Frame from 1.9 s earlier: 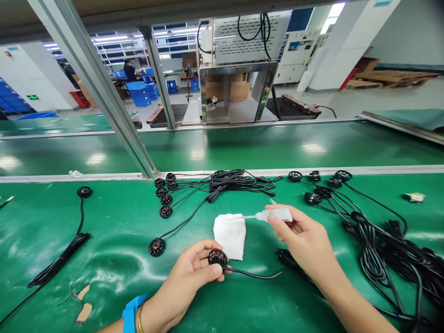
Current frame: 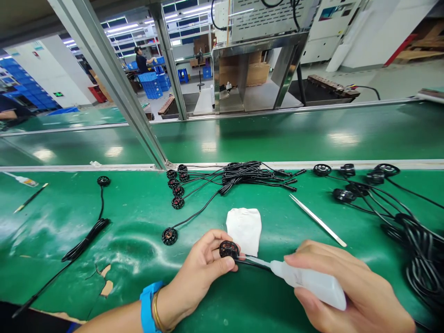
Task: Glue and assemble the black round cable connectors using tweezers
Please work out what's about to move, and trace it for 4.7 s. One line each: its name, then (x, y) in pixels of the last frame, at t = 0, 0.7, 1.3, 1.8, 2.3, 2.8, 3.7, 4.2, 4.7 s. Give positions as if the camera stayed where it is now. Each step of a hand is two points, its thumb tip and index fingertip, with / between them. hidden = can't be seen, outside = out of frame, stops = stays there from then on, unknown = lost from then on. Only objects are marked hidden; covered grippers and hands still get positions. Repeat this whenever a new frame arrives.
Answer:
small translucent glue bottle: (312, 282) (298, 239) (291, 220) (280, 230) stops
black round connector with cable: (230, 251) (229, 251) (231, 257) (230, 259) (229, 254) (228, 254) (233, 264) (222, 246) (228, 256)
left hand: (238, 258)/(233, 244) (239, 258)/(234, 244) (240, 263)/(238, 250) (241, 266)/(237, 252) (240, 263)/(235, 248) (240, 263)/(238, 249) (227, 274)/(238, 257) (233, 253)/(229, 235) (235, 271)/(239, 251)

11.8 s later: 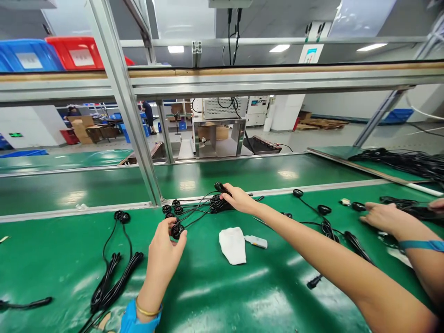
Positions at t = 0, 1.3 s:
black round connector with cable: (177, 230) (252, 284)
left hand: (185, 229)/(176, 220) (261, 290)/(257, 274)
right hand: (219, 196)/(219, 189) (348, 281)/(339, 277)

